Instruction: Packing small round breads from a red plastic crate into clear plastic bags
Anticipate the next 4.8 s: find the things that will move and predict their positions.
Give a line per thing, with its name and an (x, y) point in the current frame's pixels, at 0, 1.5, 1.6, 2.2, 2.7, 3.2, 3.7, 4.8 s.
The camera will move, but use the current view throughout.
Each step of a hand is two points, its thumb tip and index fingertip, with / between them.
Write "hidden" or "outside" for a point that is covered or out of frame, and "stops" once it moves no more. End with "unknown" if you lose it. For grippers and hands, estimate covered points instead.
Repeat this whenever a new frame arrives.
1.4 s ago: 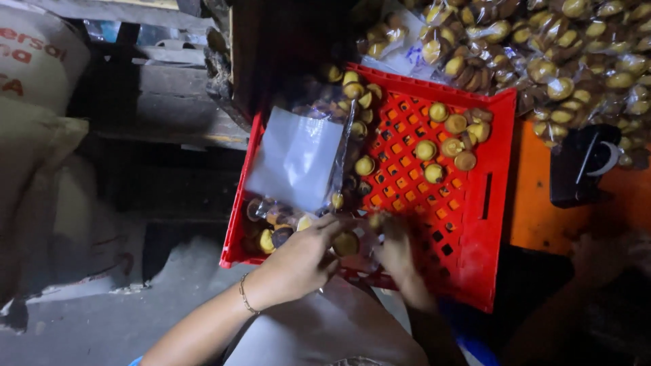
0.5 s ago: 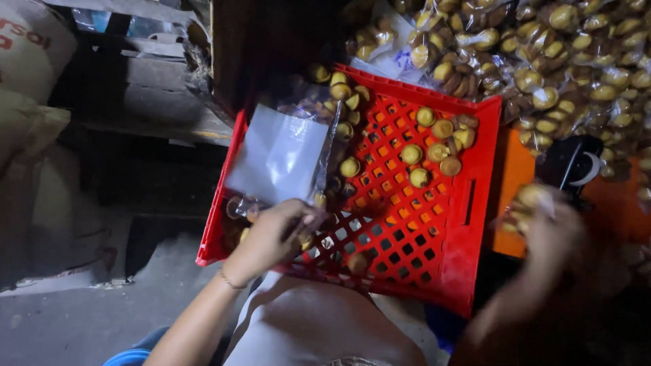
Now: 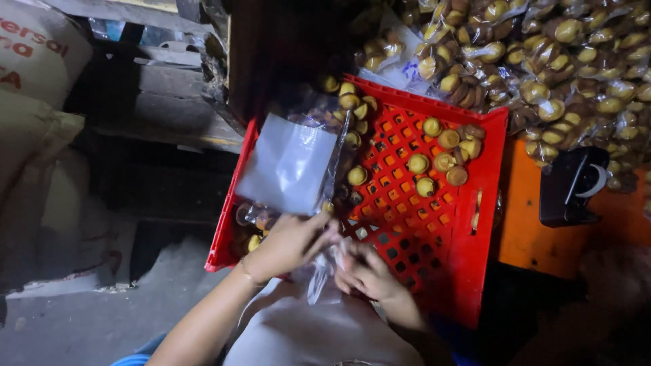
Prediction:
clear plastic bag: (323, 266) (330, 261) (331, 259) (333, 235) (337, 226) (352, 229) (370, 222) hidden
handful of small round breads: hidden (439, 152) (482, 135) (360, 207) hidden hidden hidden hidden
left hand: (331, 236)/(324, 238) (308, 251)/(310, 250) (309, 251)/(313, 250) (343, 248)/(348, 215) (321, 245)/(347, 212) (353, 242)/(360, 210) (365, 240)/(381, 203) (311, 234)/(306, 216)
right hand: (349, 244)/(344, 252) (418, 158)/(423, 153) (470, 150)/(483, 127) (367, 210)/(362, 189) (367, 214)/(360, 215) (367, 237)/(358, 229) (407, 210)/(412, 199) (312, 230)/(318, 200)

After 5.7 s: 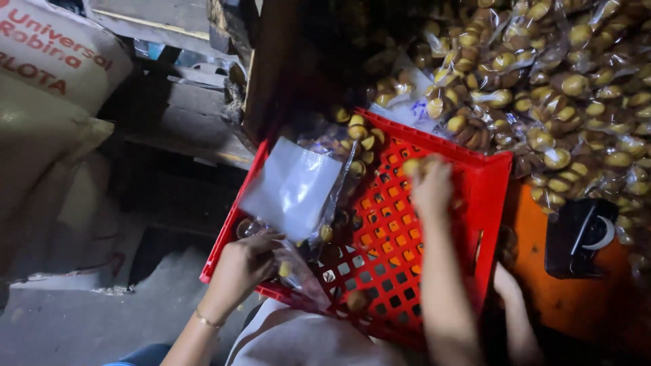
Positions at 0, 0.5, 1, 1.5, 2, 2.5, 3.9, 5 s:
clear plastic bag: (297, 272) (297, 269) (302, 271) (298, 270) (337, 286) (363, 263) (357, 283) hidden
small round yellow bread: hidden (463, 232) (408, 252) (403, 262) (403, 262) hidden hidden hidden
small round yellow bread: hidden (420, 206) (420, 206) (421, 204) (404, 204) hidden hidden hidden
small round yellow bread: (412, 168) (373, 189) (373, 189) (373, 189) hidden hidden hidden hidden
left hand: (272, 261)/(285, 246) (273, 258)/(279, 251) (282, 253)/(284, 248) (279, 254)/(277, 254) (306, 274)/(326, 268) (370, 284)/(374, 255) (352, 301)/(372, 263) (273, 249)/(277, 232)
right hand: (414, 170)/(426, 163) (442, 236)/(464, 225) (398, 259)/(416, 240) (422, 218)/(421, 196) (399, 216)/(406, 191) (358, 268)/(363, 245) (366, 288)/(364, 273) (318, 190)/(330, 191)

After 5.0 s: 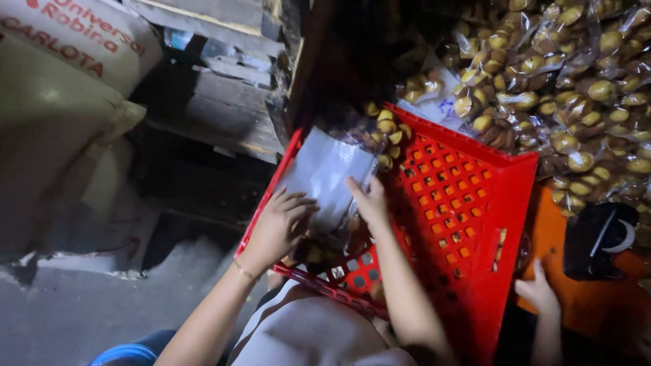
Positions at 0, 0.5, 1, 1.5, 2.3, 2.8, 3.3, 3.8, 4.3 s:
stack of clear plastic bags: (328, 180) (442, 208) (427, 264) (424, 273) (425, 266) stops
clear plastic bag: hidden hidden hidden (417, 263) (283, 228) (283, 227) (282, 225) (285, 232) (301, 255)
handful of small round breads: hidden hidden hidden hidden hidden (327, 176) (350, 203) (310, 212) (321, 220)
left hand: (311, 233)/(316, 216) (367, 293)/(367, 291) (412, 269)/(412, 268) (408, 255)/(419, 247) (270, 202)/(276, 201) (265, 199)/(284, 199) (257, 204)/(283, 201) (250, 211)/(273, 209) (288, 242)/(309, 226)
right hand: (351, 181)/(360, 183) (452, 213)/(461, 210) (443, 267)/(481, 260) (426, 260)/(427, 253) (353, 220)/(359, 212) (330, 187)/(328, 167) (335, 213)/(358, 191) (311, 225)/(319, 204) (314, 232)/(338, 199)

